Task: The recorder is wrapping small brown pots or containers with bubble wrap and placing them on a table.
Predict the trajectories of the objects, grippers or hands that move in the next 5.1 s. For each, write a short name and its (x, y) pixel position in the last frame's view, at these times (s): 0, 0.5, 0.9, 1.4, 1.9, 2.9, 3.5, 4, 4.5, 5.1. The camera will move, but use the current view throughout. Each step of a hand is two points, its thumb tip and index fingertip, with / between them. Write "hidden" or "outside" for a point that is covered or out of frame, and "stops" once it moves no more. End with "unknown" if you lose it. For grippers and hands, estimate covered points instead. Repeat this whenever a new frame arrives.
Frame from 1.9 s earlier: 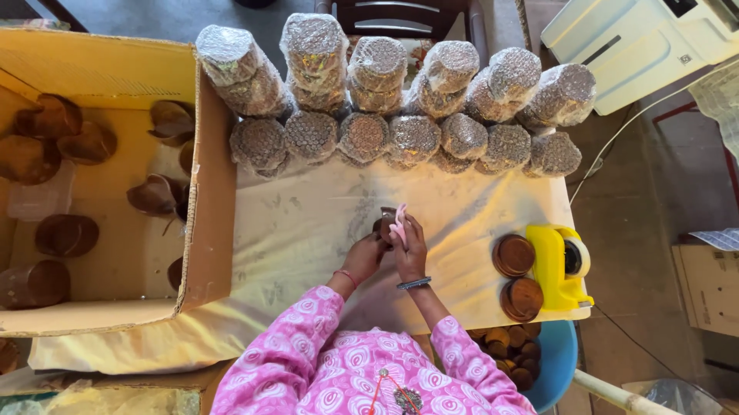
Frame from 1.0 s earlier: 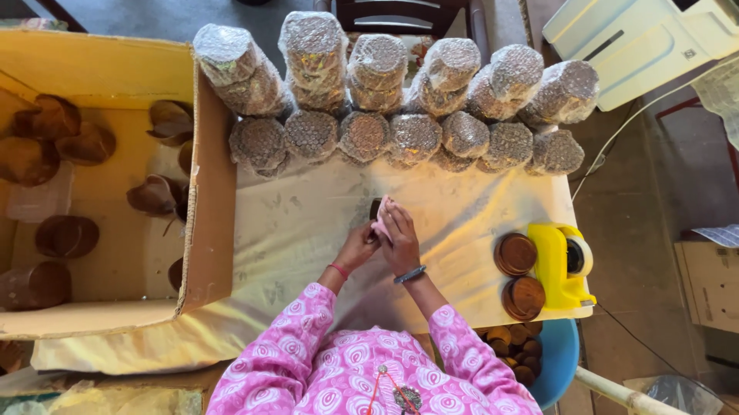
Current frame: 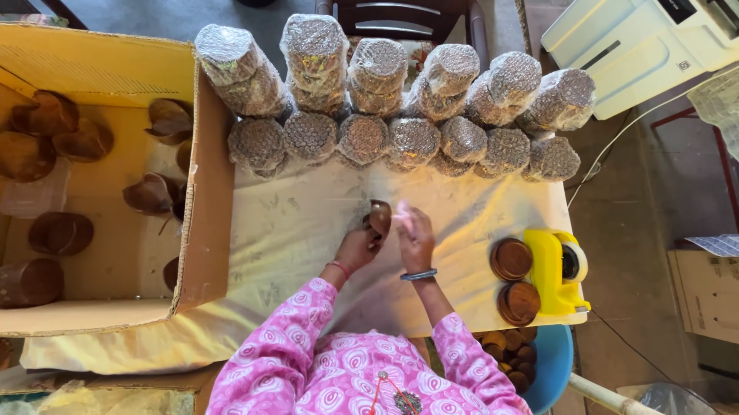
small brown wooden pot: (379, 219) (381, 225) (372, 221) (373, 233) (375, 214) (375, 219) (379, 227) (370, 227) (379, 215) (370, 217)
pink cloth: (403, 219) (381, 203) (380, 222) (383, 235) (380, 222) (387, 218) (378, 202) (374, 235) (401, 240) (376, 214)
left hand: (378, 245)/(378, 240) (375, 244)/(381, 237) (377, 243)/(379, 239) (372, 230)/(378, 232) (379, 237)/(385, 229) (370, 241)/(377, 235) (370, 245)/(378, 236) (361, 240)/(370, 232) (372, 225)/(378, 221) (366, 230)/(373, 222)
right hand: (398, 221)/(402, 212) (377, 195)/(379, 194) (375, 233)/(379, 213) (380, 248)/(383, 229) (376, 235)/(379, 216) (386, 226)/(392, 210) (376, 198)/(376, 197) (372, 247)/(372, 230) (396, 250)/(399, 235) (373, 216)/(379, 197)

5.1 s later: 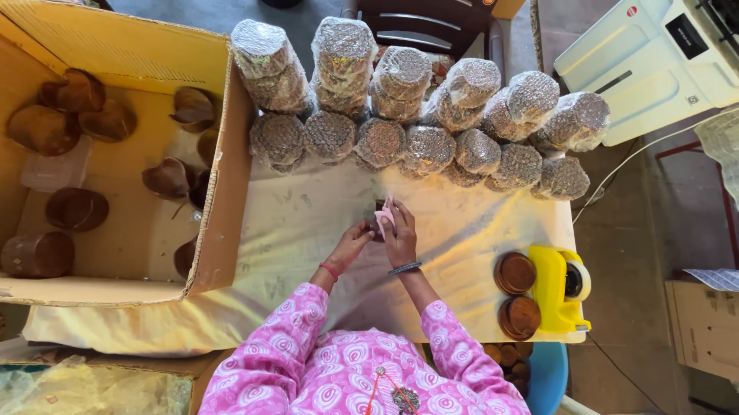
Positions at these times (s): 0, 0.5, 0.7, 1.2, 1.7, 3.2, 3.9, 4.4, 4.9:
small brown wooden pot: (379, 219) (380, 225) (385, 229) (380, 236) (383, 228) (374, 224) (379, 231) stops
pink cloth: (386, 217) (396, 234) (394, 221) (386, 216) (400, 232) (390, 225) (388, 253) (385, 247) (382, 240)
left hand: (374, 232)/(382, 224) (386, 251)/(381, 242) (379, 254)/(379, 247) (374, 257)/(377, 250) (392, 253)/(395, 235) (374, 236)/(380, 227) (369, 220)/(389, 221) (368, 222)/(391, 226) (369, 215)/(389, 221)
right hand: (383, 218)/(390, 200) (399, 225)/(395, 219) (397, 218)/(399, 208) (389, 209)/(388, 205) (405, 224)/(402, 217) (388, 236)/(395, 221) (398, 228)/(392, 221) (378, 249)/(383, 229) (381, 240)/(378, 226)

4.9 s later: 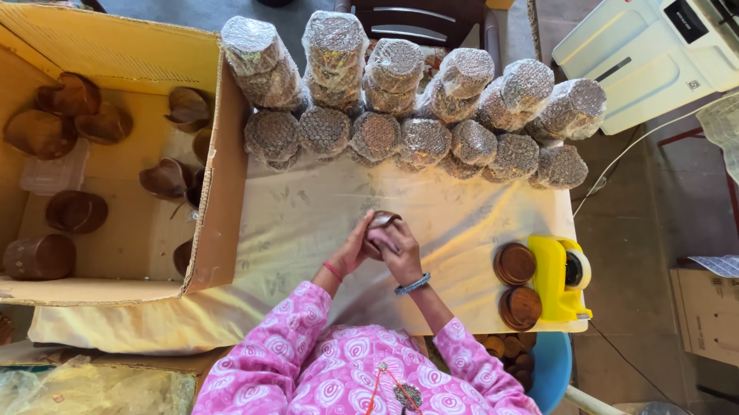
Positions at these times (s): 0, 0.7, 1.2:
left hand: (369, 213)/(390, 219) (368, 212)/(378, 200) (374, 214)/(391, 205)
right hand: (381, 238)/(379, 223) (389, 225)/(385, 215) (388, 226)/(385, 214)

